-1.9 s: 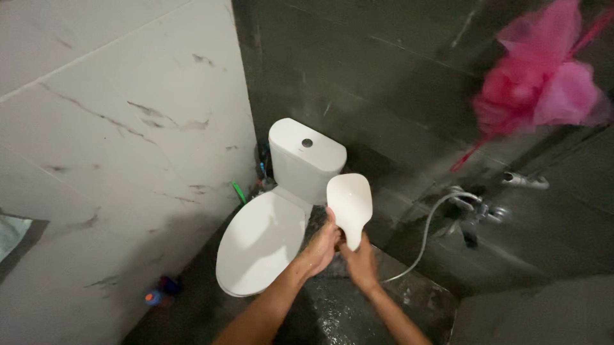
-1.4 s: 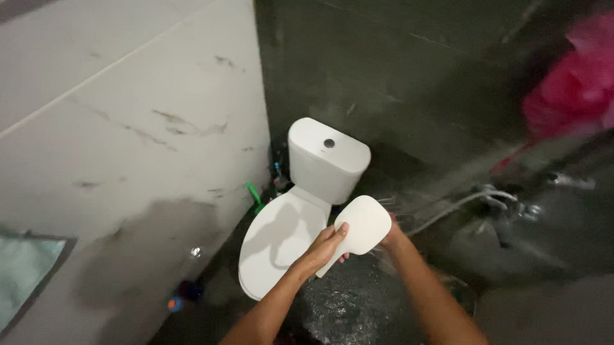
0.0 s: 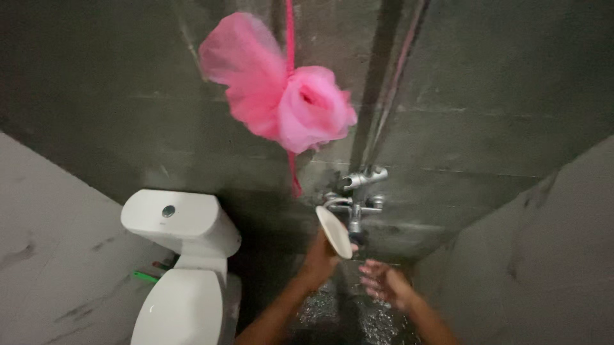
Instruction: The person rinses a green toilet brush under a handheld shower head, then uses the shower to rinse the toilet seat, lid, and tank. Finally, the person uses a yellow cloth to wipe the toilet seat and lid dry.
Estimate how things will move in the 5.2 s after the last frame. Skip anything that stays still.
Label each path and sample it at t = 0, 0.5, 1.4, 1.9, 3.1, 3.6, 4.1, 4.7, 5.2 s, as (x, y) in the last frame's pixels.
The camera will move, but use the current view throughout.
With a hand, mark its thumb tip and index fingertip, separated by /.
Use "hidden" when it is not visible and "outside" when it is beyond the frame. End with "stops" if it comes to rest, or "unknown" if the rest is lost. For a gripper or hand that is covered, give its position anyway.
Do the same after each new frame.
white handheld shower head: (334, 232) (394, 252) (352, 160) (309, 153) stops
left hand: (346, 251)/(340, 227) (370, 229)/(387, 221) (350, 164)/(354, 153) (323, 234)/(318, 223) outside outside outside outside outside
right hand: (378, 262)/(367, 262) (407, 308)/(396, 308) (400, 266)/(386, 262) (399, 275)/(394, 263) outside outside outside outside outside

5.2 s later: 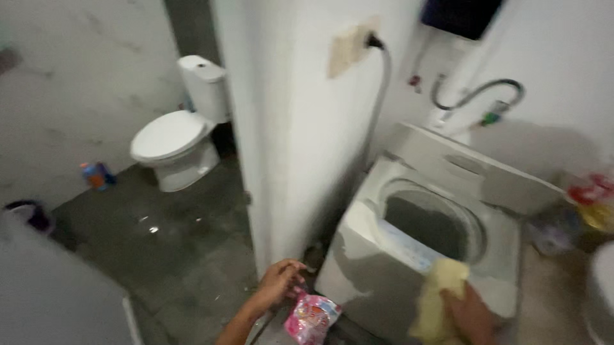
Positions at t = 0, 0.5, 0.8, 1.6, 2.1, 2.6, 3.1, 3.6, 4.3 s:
yellow cloth: (441, 299) (194, 269) (111, 250) (119, 130) (154, 87) (171, 62) (184, 61) (200, 55) (223, 80)
left hand: (294, 265)/(302, 268) (157, 252)/(185, 259) (54, 242)/(72, 238) (80, 105)/(97, 106) (127, 59)/(138, 63) (163, 41)/(166, 44) (186, 55)/(179, 39) (193, 54)/(195, 57) (212, 75)/(217, 77)
right hand: (445, 292)/(456, 289) (190, 258)/(187, 250) (111, 233)/(116, 228) (128, 106)/(129, 108) (167, 77)/(180, 73) (161, 52)/(170, 52) (184, 54)/(188, 51) (193, 48)/(199, 45) (223, 85)/(227, 85)

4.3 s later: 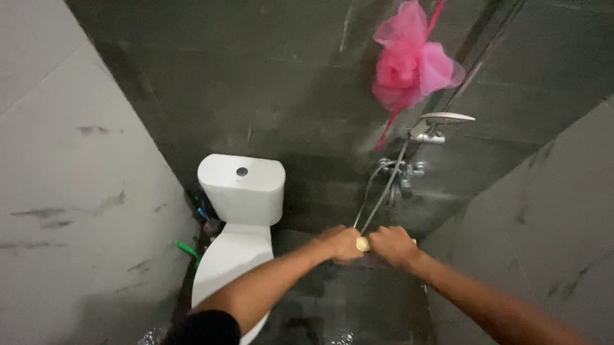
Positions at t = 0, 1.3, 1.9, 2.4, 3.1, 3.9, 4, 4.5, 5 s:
yellow cloth: (363, 244) (396, 209) (384, 189) (393, 195) (415, 213) (400, 198) stops
left hand: (360, 254)/(357, 248) (387, 208)/(386, 206) (399, 206)/(385, 210) (410, 215)/(396, 218) (399, 195)/(405, 187) (412, 217)/(404, 216) (414, 217)/(404, 218) (413, 220)/(406, 218) (356, 226)/(347, 214)
right hand: (374, 253)/(376, 247) (395, 222)/(398, 222) (379, 181)/(390, 179) (389, 191)/(391, 186) (408, 221)/(392, 219) (393, 188)/(405, 186) (392, 187)/(406, 186) (398, 197)/(400, 189) (408, 221)/(414, 208)

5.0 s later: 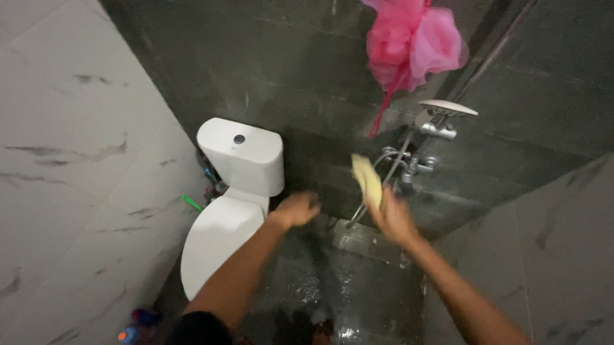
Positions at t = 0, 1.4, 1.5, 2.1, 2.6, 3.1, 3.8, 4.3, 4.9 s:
yellow cloth: (367, 182) (104, 286) (81, 298) outside (14, 322) (77, 309) (149, 331) (165, 338) (158, 326)
white toilet lid: (220, 241) (220, 241) (220, 241) (220, 241) (220, 241) (220, 241) (220, 241) (218, 246) (224, 178)
left hand: (319, 204)/(315, 189) (106, 285)/(100, 270) (67, 290)/(71, 273) outside outside (15, 317)/(62, 287) (134, 331)/(140, 330) (150, 337)/(152, 337) (143, 326)/(147, 327)
right hand: (371, 206)/(384, 193) (107, 274)/(110, 269) (77, 277)/(81, 278) (5, 293)/(17, 280) outside/(5, 287) (75, 274)/(86, 272) (248, 256)/(253, 260) (248, 248)/(254, 253) (268, 180)/(263, 197)

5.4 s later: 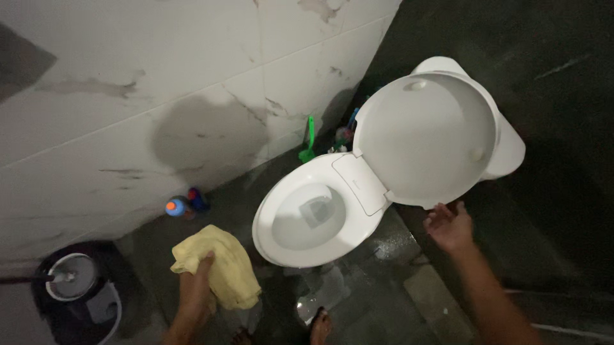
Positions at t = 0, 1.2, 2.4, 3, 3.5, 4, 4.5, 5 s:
yellow cloth: (221, 265) (342, 275) (369, 184) (368, 170) (375, 160) (370, 157) (296, 173) (278, 189)
left hand: (209, 253)/(209, 249) (329, 271)/(329, 265) (283, 212)/(263, 194) (284, 212)/(268, 194) (284, 213)/(267, 194) (282, 211)/(264, 192) (278, 214)/(260, 195) (263, 210)/(254, 200)
right hand: (458, 202)/(439, 208) (360, 274)/(346, 272) (351, 190)/(366, 171) (356, 161)/(367, 153) (364, 154)/(377, 142) (346, 152)/(354, 143) (289, 176)/(294, 163) (271, 196)/(273, 185)

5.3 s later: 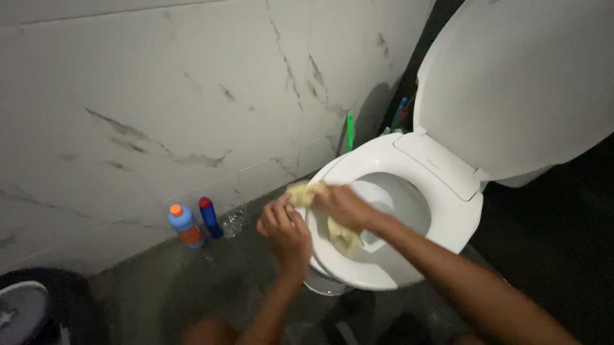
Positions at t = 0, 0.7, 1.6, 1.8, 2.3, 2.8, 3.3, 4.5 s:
yellow cloth: (323, 211) (320, 248) (390, 266) (449, 242) (449, 219) (378, 267) (451, 150) (438, 164)
white toilet seat: (390, 213) (384, 214) (373, 220) (365, 221) (365, 216) (366, 214) (369, 217) (369, 218)
left hand: (289, 207)/(284, 198) (332, 205)/(321, 167) (328, 212)/(319, 171) (326, 209)/(319, 171) (324, 200)/(314, 170) (327, 196)/(317, 165) stops
right hand: (314, 194)/(315, 192) (322, 276)/(318, 245) (406, 278)/(389, 253) (473, 245)/(469, 231) (436, 231)/(442, 211) (397, 262)/(390, 263) (432, 157)/(447, 135) (443, 178)/(441, 170)

